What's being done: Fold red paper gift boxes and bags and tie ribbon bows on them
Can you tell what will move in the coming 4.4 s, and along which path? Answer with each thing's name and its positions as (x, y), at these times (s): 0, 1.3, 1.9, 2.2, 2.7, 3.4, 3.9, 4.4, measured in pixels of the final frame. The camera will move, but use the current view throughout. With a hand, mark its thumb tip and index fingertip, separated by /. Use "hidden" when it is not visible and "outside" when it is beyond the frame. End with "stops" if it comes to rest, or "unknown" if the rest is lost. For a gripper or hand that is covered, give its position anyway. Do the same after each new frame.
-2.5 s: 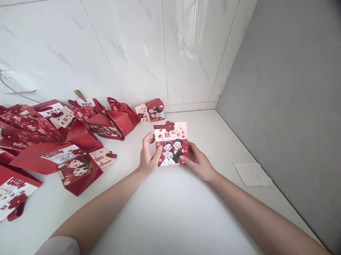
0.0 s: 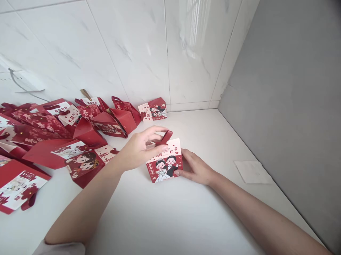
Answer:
red and pink gift box with cartoon wedding couple: (165, 161) (177, 138) stops
left hand: (166, 145)/(168, 135) (174, 148)/(170, 138) (175, 150)/(171, 139) unknown
right hand: (176, 173)/(173, 149) (184, 148)/(185, 139) stops

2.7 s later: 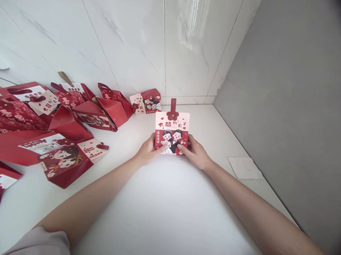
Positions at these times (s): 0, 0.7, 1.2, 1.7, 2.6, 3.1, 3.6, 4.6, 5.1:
red and pink gift box with cartoon wedding couple: (172, 134) (172, 134) (172, 134) (172, 134) (169, 131) (168, 138) (172, 137) (171, 137) (170, 127)
right hand: (179, 145)/(180, 136) (179, 145)/(180, 136) (179, 145)/(180, 136) (179, 145)/(180, 136) (175, 157)/(183, 128) (176, 156)/(176, 134) (179, 151)/(177, 133) (178, 150)/(175, 135) (179, 149)/(186, 126)

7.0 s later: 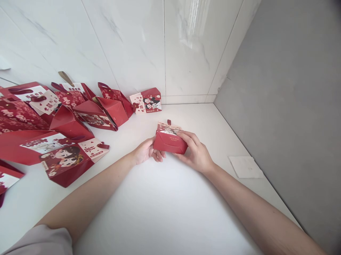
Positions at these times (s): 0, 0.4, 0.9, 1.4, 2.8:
red and pink gift box with cartoon wedding couple: (170, 139) (165, 132) (166, 137) (166, 140) (171, 139)
left hand: (158, 136)/(167, 149) (162, 145)/(161, 129) (155, 148)/(161, 133) (158, 149)/(163, 137) (161, 142)/(164, 136)
right hand: (177, 153)/(177, 133) (179, 152)/(169, 146) (186, 142)/(190, 129) (174, 155)/(174, 139) (186, 140)/(181, 135)

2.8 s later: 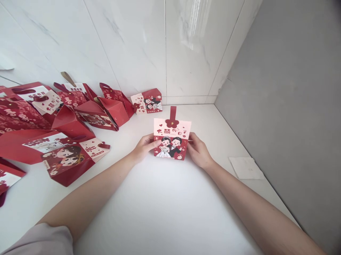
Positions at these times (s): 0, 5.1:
left hand: (162, 142)/(165, 136) outside
right hand: (186, 140)/(182, 135) (182, 158)/(179, 156)

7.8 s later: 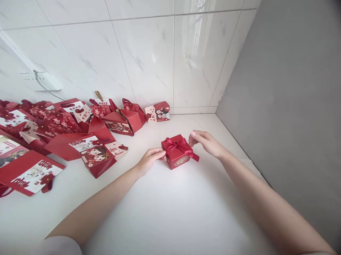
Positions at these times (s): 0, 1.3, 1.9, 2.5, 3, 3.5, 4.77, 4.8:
small square red gift box with satin ribbon: (176, 152) (182, 162) (182, 163) (182, 164) (181, 164) (179, 163) (169, 168) (169, 168)
left hand: (166, 151)/(166, 159) (170, 167)/(169, 175) (177, 148)/(177, 145) (178, 152)/(173, 161) (178, 164)/(167, 162) (173, 163)/(156, 166) (164, 165)/(160, 152) (164, 164)/(159, 152)
right hand: (191, 133)/(191, 145) (189, 153)/(196, 156) (188, 155)/(198, 157) (189, 156)/(198, 158) (189, 155)/(192, 156) (193, 166)/(205, 166) (183, 162)/(186, 163) (183, 163)/(187, 164)

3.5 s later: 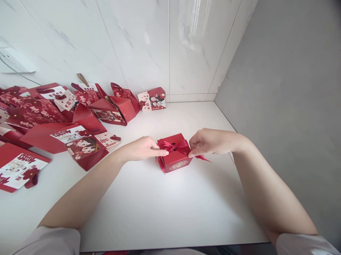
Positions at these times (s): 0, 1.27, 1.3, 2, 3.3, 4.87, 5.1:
small square red gift box with satin ribbon: (175, 154) (164, 159) (164, 159) (160, 162) (168, 158) (166, 159) (162, 160)
left hand: (168, 154)/(150, 157) (158, 156)/(154, 142) (158, 155)/(153, 142) (149, 161)/(150, 149) (128, 113)/(136, 115) unknown
right hand: (190, 156)/(202, 156) (179, 152)/(182, 153) (179, 153)/(183, 154) (183, 159)/(188, 156) (215, 99)/(210, 104) (180, 137)/(172, 141) (184, 146)/(184, 151)

